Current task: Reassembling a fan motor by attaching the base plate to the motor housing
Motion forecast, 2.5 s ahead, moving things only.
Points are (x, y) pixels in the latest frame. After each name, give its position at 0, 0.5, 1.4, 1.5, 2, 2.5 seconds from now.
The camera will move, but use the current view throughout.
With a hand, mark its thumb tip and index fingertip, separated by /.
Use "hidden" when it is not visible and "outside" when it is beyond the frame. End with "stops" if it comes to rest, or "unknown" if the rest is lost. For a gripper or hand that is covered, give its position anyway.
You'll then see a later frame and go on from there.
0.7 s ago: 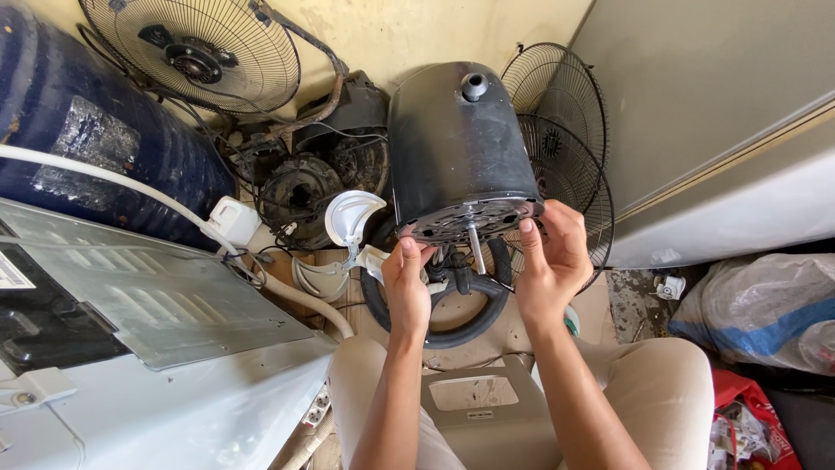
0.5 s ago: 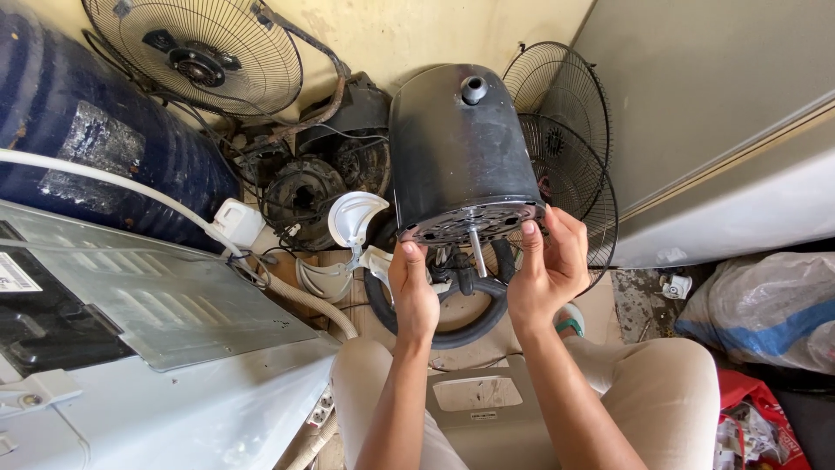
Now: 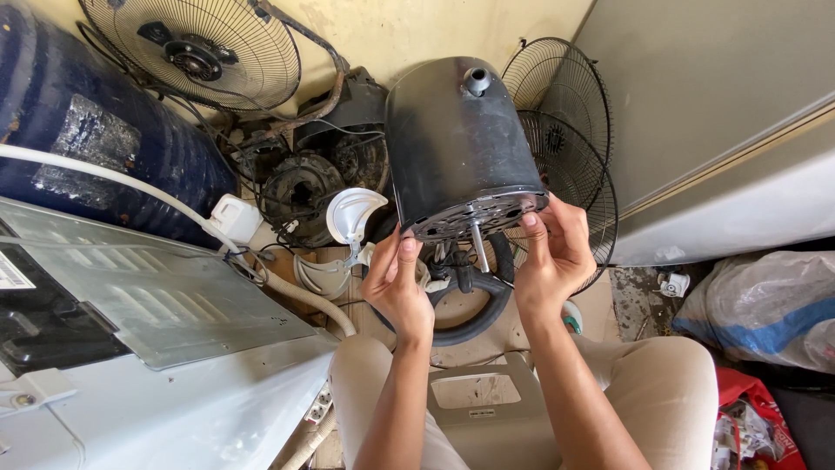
left hand: (409, 240)/(395, 225) (410, 238)/(397, 225) (407, 235)/(389, 204) (410, 235)/(394, 207) (425, 234)/(395, 207) (466, 222)/(382, 149)

